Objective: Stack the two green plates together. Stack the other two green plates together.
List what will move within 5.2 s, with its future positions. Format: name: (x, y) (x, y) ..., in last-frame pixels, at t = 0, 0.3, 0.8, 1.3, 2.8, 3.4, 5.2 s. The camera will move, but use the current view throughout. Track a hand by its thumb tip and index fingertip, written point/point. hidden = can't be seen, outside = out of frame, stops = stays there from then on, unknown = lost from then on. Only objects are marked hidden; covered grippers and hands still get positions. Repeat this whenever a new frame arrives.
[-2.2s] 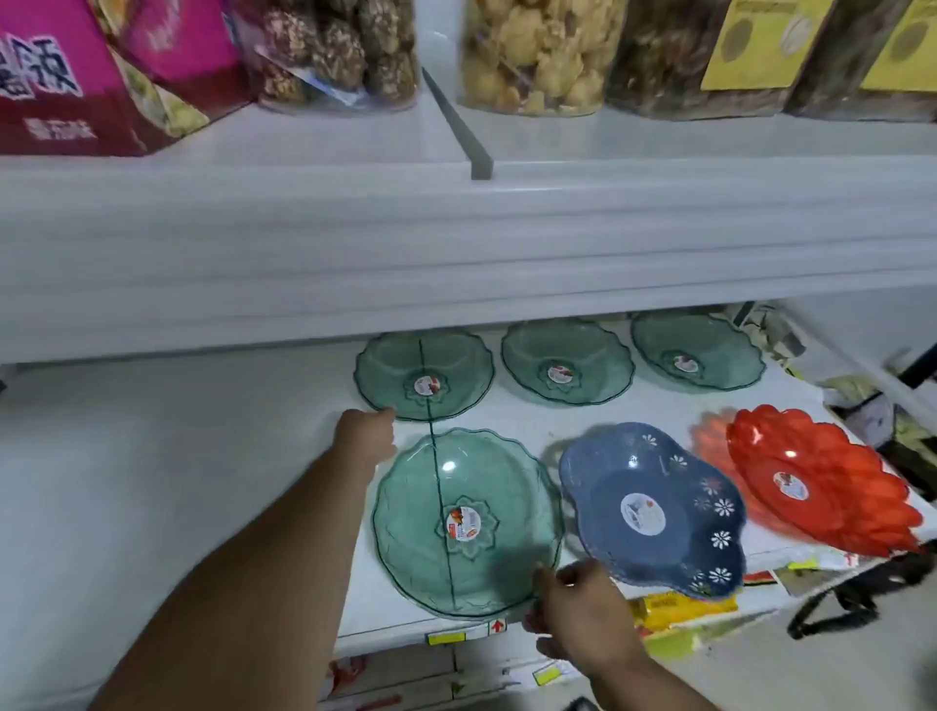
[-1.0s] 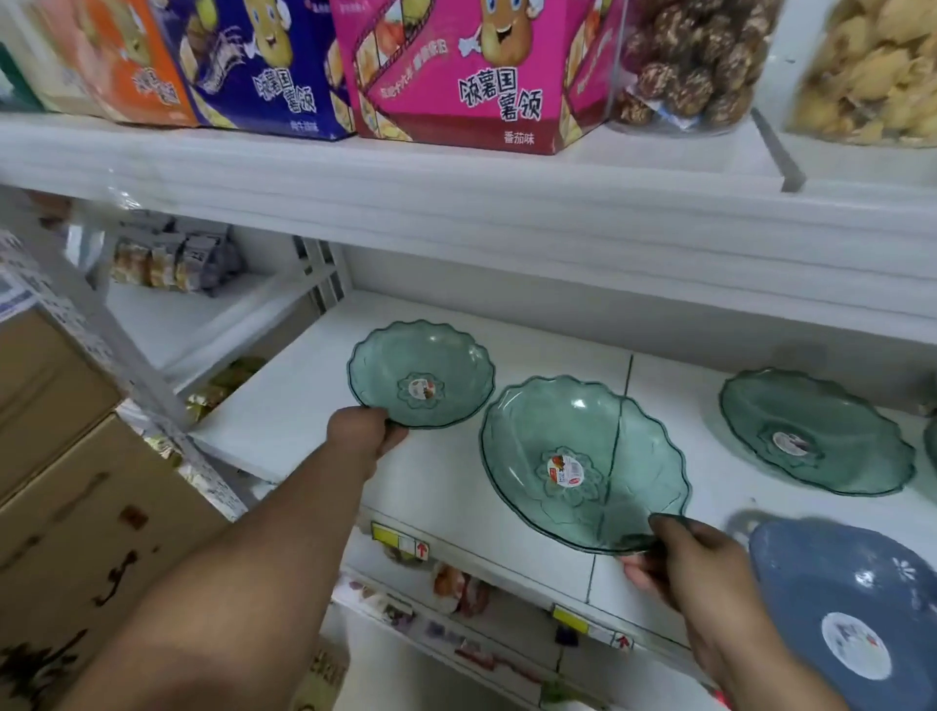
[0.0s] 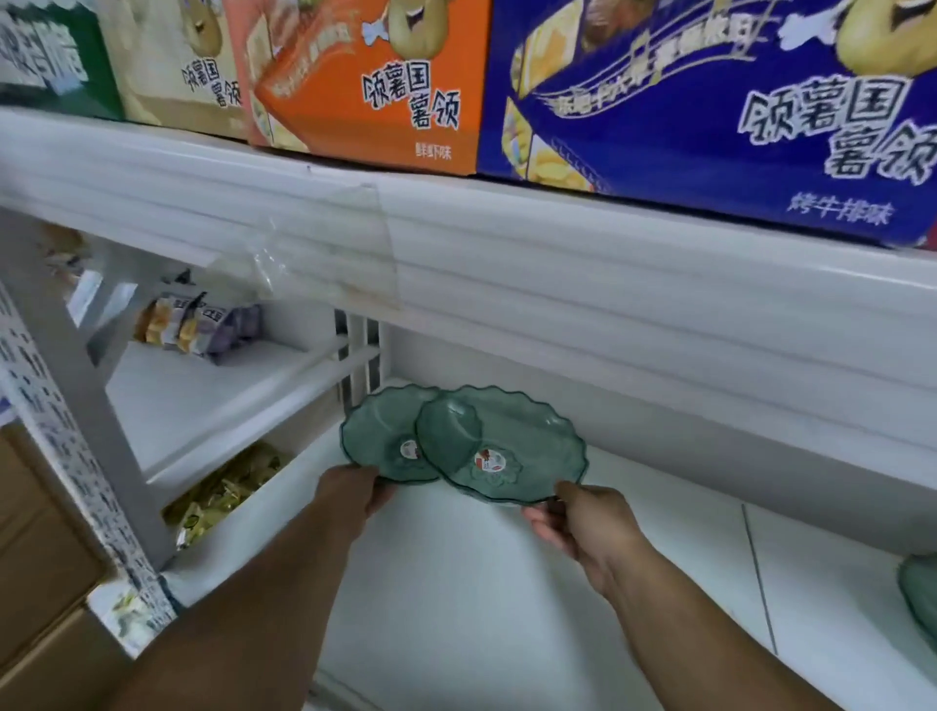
green scalloped plate: (501, 444) (455, 412) (422, 422) (412, 417) stops
green scalloped plate: (922, 594) (922, 594) (922, 594) (922, 594) (922, 594) (922, 594) outside
left hand: (383, 469)/(386, 469) (374, 458)/(355, 447) (370, 461)/(350, 441) (367, 474)/(360, 458) outside outside outside
right hand: (559, 488)/(538, 501) (495, 448)/(478, 462) (452, 437)/(448, 463) (465, 473)/(483, 467) outside outside outside

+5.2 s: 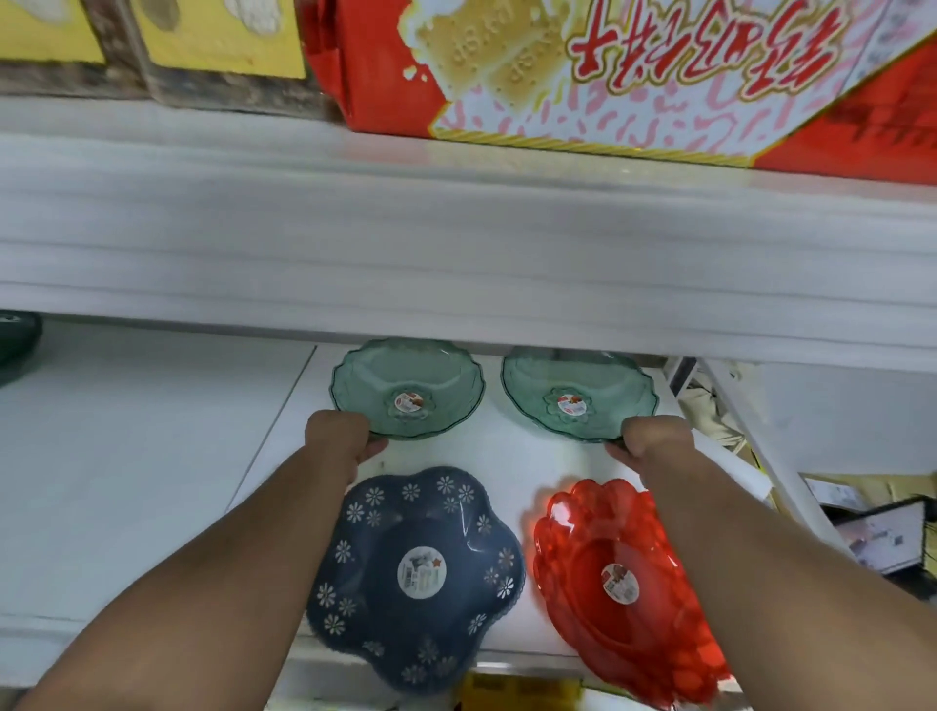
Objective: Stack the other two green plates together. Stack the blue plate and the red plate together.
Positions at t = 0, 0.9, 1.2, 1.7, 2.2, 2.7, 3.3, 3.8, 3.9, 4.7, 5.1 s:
green scalloped plate: (407, 387) (95, 581) outside outside (28, 421) (113, 376) (135, 362) stops
green scalloped plate: (578, 391) (413, 463) (298, 462) (239, 422) (246, 385) (234, 370) (165, 340) (131, 348) stops
left hand: (371, 430)/(376, 422) outside outside outside outside (28, 417)/(50, 407) (28, 405)/(39, 389) (10, 409)/(29, 382) (12, 410)/(32, 382) (62, 425)/(80, 386) (152, 476)/(173, 420)
right hand: (623, 431)/(630, 420) (484, 522)/(484, 529) (344, 527)/(337, 539) (257, 476)/(255, 483) (258, 431)/(251, 432) (225, 417)/(222, 422) (148, 383)/(144, 382) (122, 380)/(110, 374) (124, 380)/(113, 376) (96, 424)/(157, 389) (165, 481)/(234, 428)

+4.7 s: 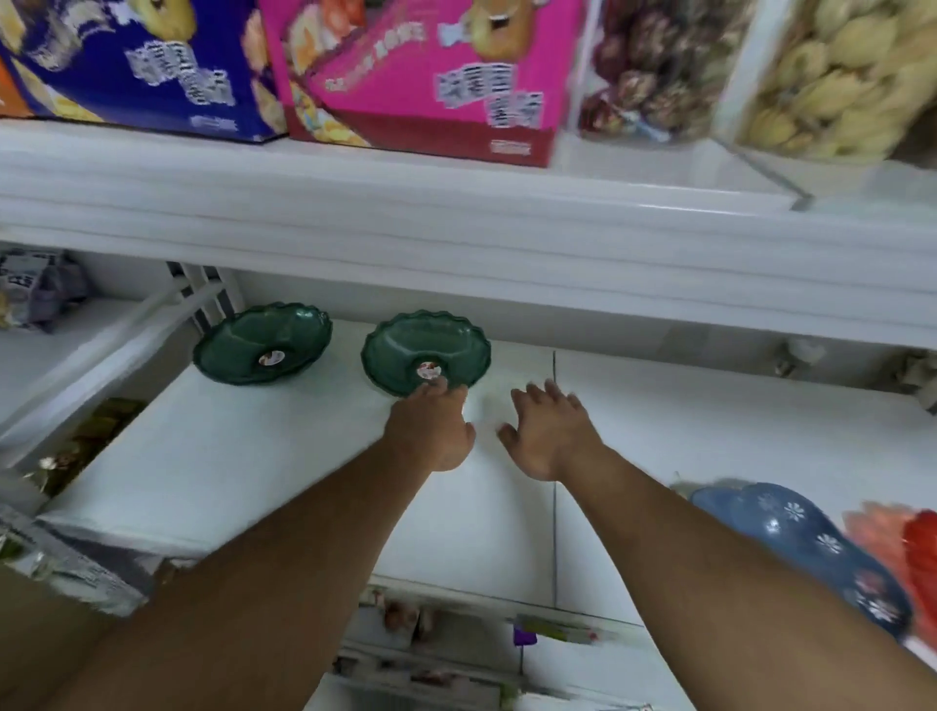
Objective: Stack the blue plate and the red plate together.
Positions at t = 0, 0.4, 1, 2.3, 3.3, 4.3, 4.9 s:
blue flower-patterned plate: (798, 545) (798, 545) (798, 545) (765, 572) (554, 641) (217, 581) (201, 495)
red scalloped plate: outside outside outside outside (781, 580) (478, 528) (427, 495)
left hand: (473, 421)/(461, 385) (593, 476)/(577, 424) (816, 593)/(789, 520) (856, 683)/(857, 686) outside outside (172, 575)/(181, 573)
right hand: (500, 422)/(519, 392) (621, 483)/(641, 436) (866, 617)/(878, 554) outside outside (555, 624)/(541, 635) (462, 564)/(448, 572)

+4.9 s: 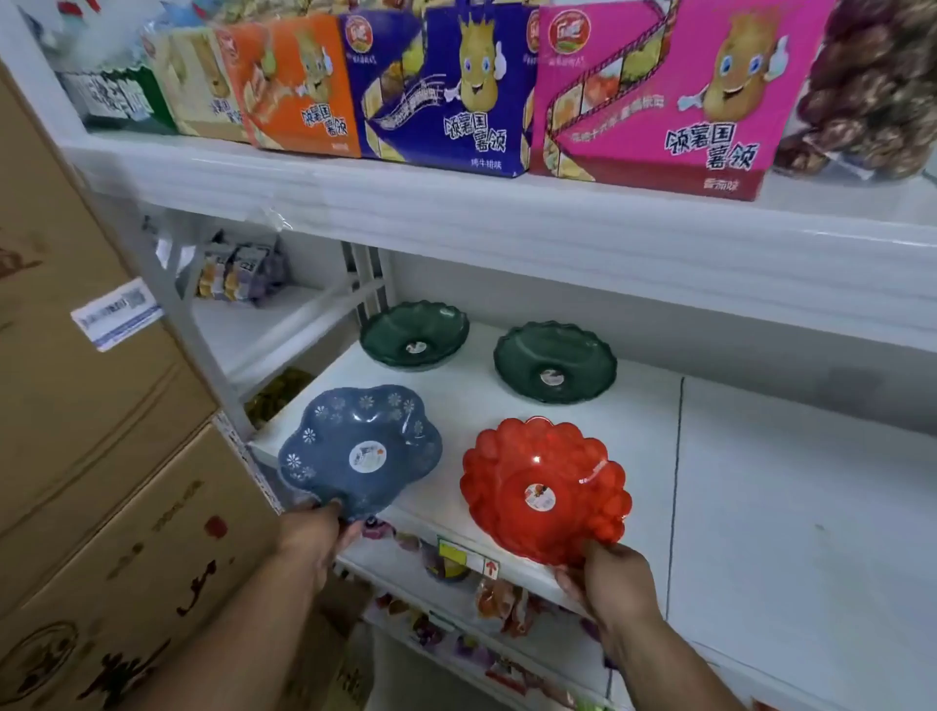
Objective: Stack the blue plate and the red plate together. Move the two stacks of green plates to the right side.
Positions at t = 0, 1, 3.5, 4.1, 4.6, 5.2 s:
green scalloped plate: (414, 336) (414, 336) (413, 335) (411, 332) (428, 325) (487, 354)
green scalloped plate: (414, 331) (414, 331) (413, 331) (412, 329) (428, 322) (488, 350)
green scalloped plate: (555, 365) (555, 365) (549, 363) (547, 360) (574, 360) (673, 401)
green scalloped plate: (555, 361) (555, 361) (550, 359) (547, 355) (575, 356) (674, 397)
blue flower-patterned plate: (360, 449) (349, 426) (356, 409) stops
red scalloped plate: (545, 490) (498, 471) (506, 475) stops
left hand: (345, 503)/(350, 504) (326, 471)/(336, 475) (383, 352)/(383, 349) (390, 345)/(392, 346) (405, 344)/(406, 345) (452, 380)/(450, 381)
right hand: (582, 554)/(567, 559) (517, 533)/(504, 525) (569, 402)/(571, 399) (559, 394)/(559, 395) (596, 395)/(596, 396) (704, 457)/(698, 459)

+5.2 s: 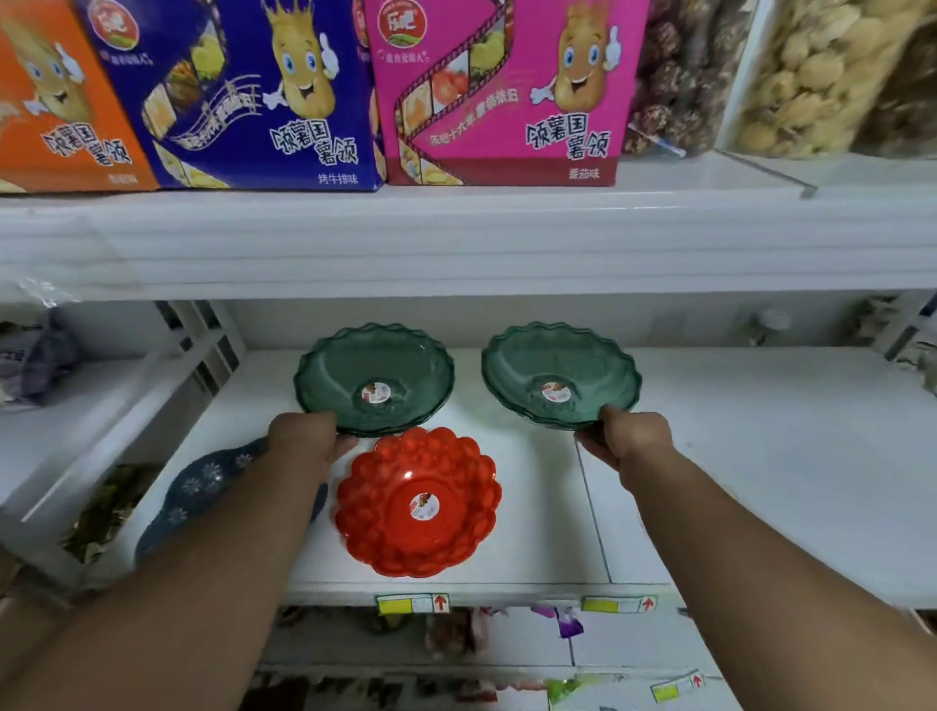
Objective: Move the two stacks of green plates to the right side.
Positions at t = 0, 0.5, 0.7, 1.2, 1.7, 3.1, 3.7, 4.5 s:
green scalloped plate: (375, 383) (481, 385) (532, 394) (667, 419) (707, 422) (700, 387) (697, 375) (697, 375)
green scalloped plate: (375, 378) (482, 380) (533, 389) (667, 414) (707, 418) (699, 383) (696, 371) (696, 371)
green scalloped plate: (561, 378) (690, 422) (750, 446) (911, 468) (922, 447) (837, 392) (833, 380) (833, 380)
green scalloped plate: (561, 374) (691, 418) (751, 441) (913, 463) (923, 442) (837, 388) (833, 376) (833, 376)
left hand: (343, 421)/(342, 424) (442, 420)/(441, 416) (492, 430)/(495, 425) (647, 466)/(658, 460) (720, 455)/(719, 460) (711, 410)/(715, 407) (718, 402)/(714, 416) (796, 579)/(724, 536)
right hand: (599, 420)/(594, 423) (739, 480)/(729, 487) (807, 512)/(793, 520) outside outside (917, 411)/(906, 417) (936, 425)/outside (879, 550)/(826, 486)

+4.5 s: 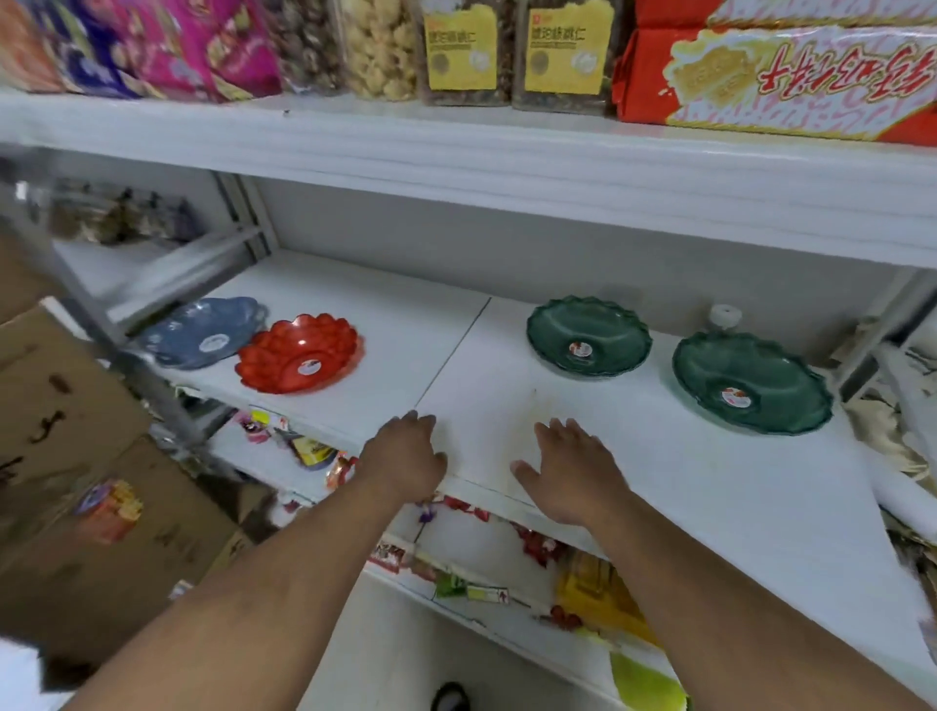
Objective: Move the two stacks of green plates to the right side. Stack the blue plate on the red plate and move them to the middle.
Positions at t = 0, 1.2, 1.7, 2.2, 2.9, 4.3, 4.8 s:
blue flower-patterned plate: (204, 333) (204, 333) (201, 333) (213, 338) (307, 349) (353, 368) (441, 410)
red scalloped plate: (297, 353) (297, 353) (302, 359) (317, 367) (312, 397) (319, 414) (401, 468)
left hand: (443, 454)/(428, 419) (192, 383)/(181, 367) (155, 348)/(147, 359) (159, 352)/(166, 356) (225, 334)/(234, 338) (276, 332)/(292, 334) (355, 373)/(374, 373)
right hand: (515, 457)/(540, 417) (279, 375)/(312, 350) (293, 345)/(317, 344) (331, 364)/(322, 374) (337, 365)/(322, 371) (362, 377)/(358, 397) (473, 438)/(457, 457)

